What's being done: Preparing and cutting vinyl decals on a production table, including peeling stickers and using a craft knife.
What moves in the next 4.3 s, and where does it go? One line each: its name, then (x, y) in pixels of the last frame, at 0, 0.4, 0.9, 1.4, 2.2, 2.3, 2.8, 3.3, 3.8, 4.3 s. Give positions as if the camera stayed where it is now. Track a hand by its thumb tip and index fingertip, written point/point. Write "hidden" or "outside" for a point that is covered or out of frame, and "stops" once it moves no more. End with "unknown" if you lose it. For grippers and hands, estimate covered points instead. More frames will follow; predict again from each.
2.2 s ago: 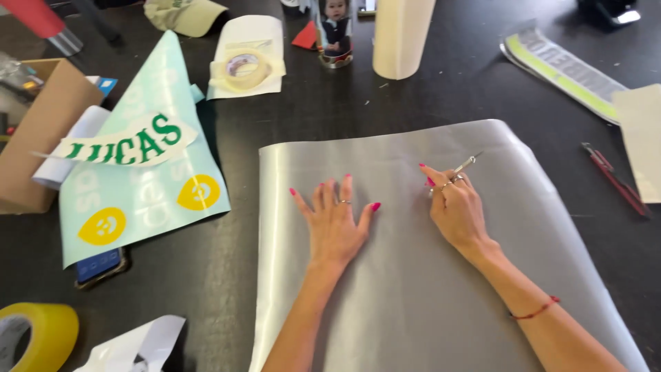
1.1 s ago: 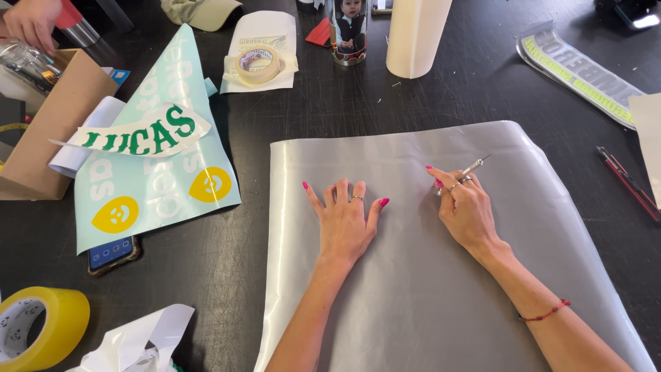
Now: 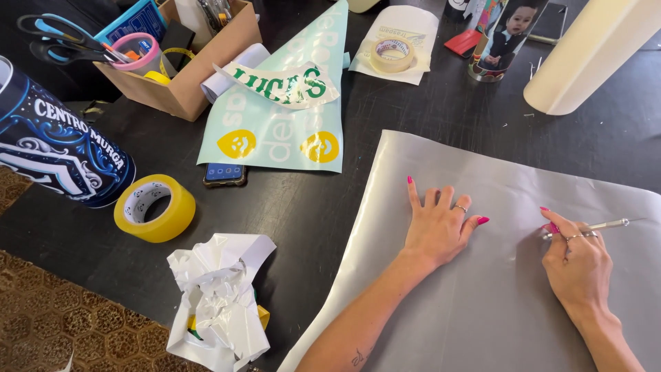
silver craft knife: (587, 228) (586, 230) (589, 232) (592, 227) outside outside outside outside outside outside
left hand: (481, 218)/(463, 204) (482, 219)/(469, 185) (482, 220)/(465, 194) (482, 218)/(465, 192) (446, 190)/(436, 165) (442, 184)/(433, 158) (658, 238)/(655, 206) (635, 193)/(643, 181) (650, 197)/(648, 175) (646, 198)/(647, 175)
right hand: (565, 239)/(543, 215) (565, 241)/(542, 216) (564, 240)/(544, 214) (567, 240)/(552, 209) (651, 206)/outside outside outside outside outside outside

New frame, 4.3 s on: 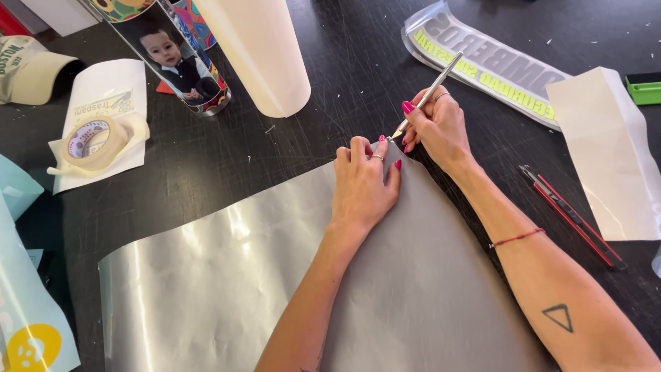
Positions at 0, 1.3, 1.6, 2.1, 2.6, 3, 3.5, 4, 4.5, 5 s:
silver craft knife: (428, 94) (419, 92) (406, 114) (406, 120) stops
long silver vinyl strip: hidden (390, 150) (390, 151) (388, 152) (393, 159) (375, 187) (372, 184) (316, 191) (268, 220) (252, 239)
left hand: (395, 168)/(384, 141) (386, 164)/(385, 159) (381, 165)/(384, 163) (379, 154)/(379, 162) (380, 147)/(376, 149) (370, 164)/(374, 167) (354, 176)/(355, 181) (290, 174)/(289, 177) (239, 244)/(226, 228) (228, 268)/(211, 262)
right hand: (403, 104)/(407, 107) (419, 115)/(416, 117) (409, 131)/(409, 120) (398, 227)/(396, 192) (384, 220)/(392, 187) (342, 256)/(338, 230) (445, 205)/(426, 190) (357, 245)/(376, 190) (354, 245)/(336, 207) (359, 246)/(331, 217)

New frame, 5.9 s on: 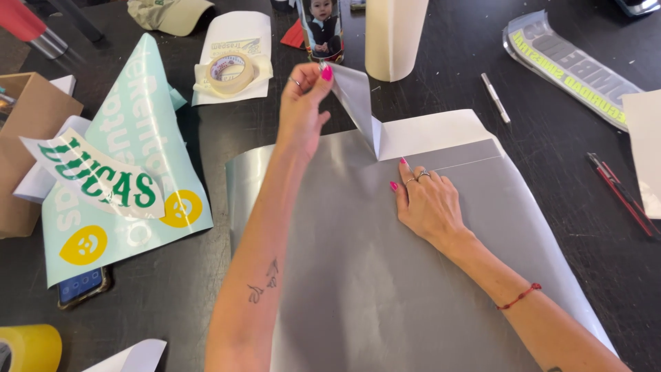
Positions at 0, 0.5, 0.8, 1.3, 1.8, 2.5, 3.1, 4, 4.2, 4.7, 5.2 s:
long silver vinyl strip: (357, 105) (335, 115) (320, 109) (284, 110) (210, 132) (193, 172) (236, 134) hidden hidden (449, 95) (444, 115)
left hand: (333, 73)/(324, 79) (289, 72)/(279, 73) (267, 74)/(253, 71) (217, 72)/(208, 74) (98, 102)/(94, 106) (89, 168)/(85, 169) (151, 148)/(149, 122) unknown
right hand: (400, 186)/(405, 163) (397, 186)/(410, 148) (398, 189)/(411, 165) (392, 189)/(415, 159) (405, 199)/(349, 176) (320, 213)/(323, 172) (318, 212)/(324, 176) (380, 220)/(354, 199) (377, 221)/(355, 201) (387, 234)/(368, 226) (391, 238)/(391, 246)

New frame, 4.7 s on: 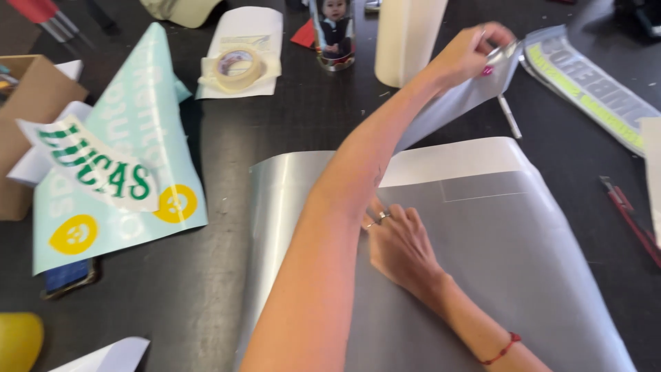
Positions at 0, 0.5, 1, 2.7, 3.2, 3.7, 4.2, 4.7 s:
red utility knife: (631, 219) (631, 219) (631, 219) hidden hidden (426, 140) (380, 135) (388, 139)
long silver vinyl strip: (462, 100) (457, 120) (437, 145) (427, 130) stops
left hand: (482, 68)/(512, 47) (487, 101)/(498, 78) (490, 136)/(494, 76) (273, 261)/(285, 224) (296, 341)/(304, 350) unknown
right hand: (389, 238)/(369, 227) (392, 242)/(392, 250) (395, 241)/(396, 249) (556, 187)/(560, 175) unknown

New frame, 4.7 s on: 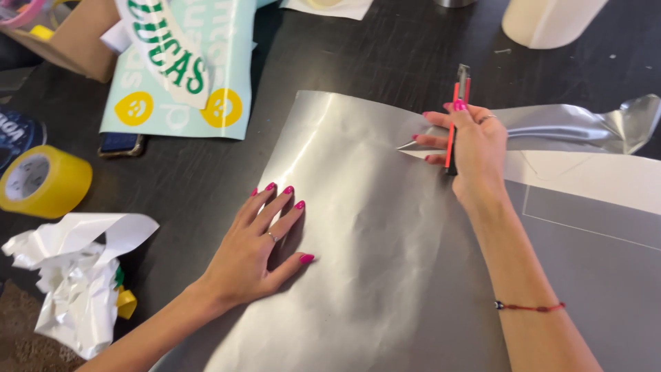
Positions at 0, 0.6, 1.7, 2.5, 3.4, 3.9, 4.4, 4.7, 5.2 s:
red utility knife: (458, 119) (310, 182) (305, 188) (343, 201) (413, 225) (426, 233) (427, 234) (443, 150) (416, 137)
left hand: (307, 259)/(300, 207) (272, 243)/(270, 226) (258, 240)/(254, 207) (263, 239)/(262, 206) (264, 239)/(267, 205) (263, 240)/(267, 206) (286, 234)/(280, 216) (353, 155)/(374, 110) (364, 152)/(383, 118)
right hand: (455, 108)/(447, 110) (301, 189)/(284, 168) (289, 192)/(259, 183) (344, 202)/(298, 193) (431, 230)/(372, 211) (450, 242)/(385, 219) (447, 247)/(385, 220) (397, 162)/(410, 151) (364, 134)/(378, 119)

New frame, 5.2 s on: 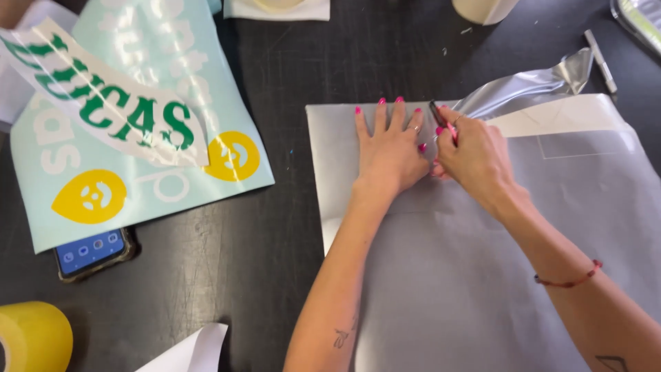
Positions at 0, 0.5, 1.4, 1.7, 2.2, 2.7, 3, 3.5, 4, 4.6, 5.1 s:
red utility knife: (443, 123) (437, 126) (449, 174) (453, 193) (458, 225) (457, 229) (457, 235) (513, 125) (523, 102) (492, 108) (509, 104)
small silver vinyl rectangle: hidden hidden (370, 159) (370, 159) (370, 159) (370, 159) (370, 159) (370, 159) (375, 168) (366, 174) (320, 97)
left hand: (420, 152)/(419, 115) (416, 140)/(416, 108) (418, 137)/(415, 108) (419, 142)/(418, 110) (417, 144)/(418, 112) (419, 144)/(419, 113) (421, 145)/(421, 112) (426, 145)/(423, 113) (439, 147)/(422, 105) (417, 142)/(412, 125) (344, 43)/(338, 12)
right hand: (440, 137)/(431, 118) (431, 138)/(425, 122) (455, 178)/(438, 167) (460, 207)/(448, 192) (473, 249)/(459, 222) (474, 260)/(461, 233) (477, 265)/(463, 233) (517, 154)/(502, 144) (524, 115)/(496, 134) (495, 120)/(474, 121) (514, 120)/(484, 114)

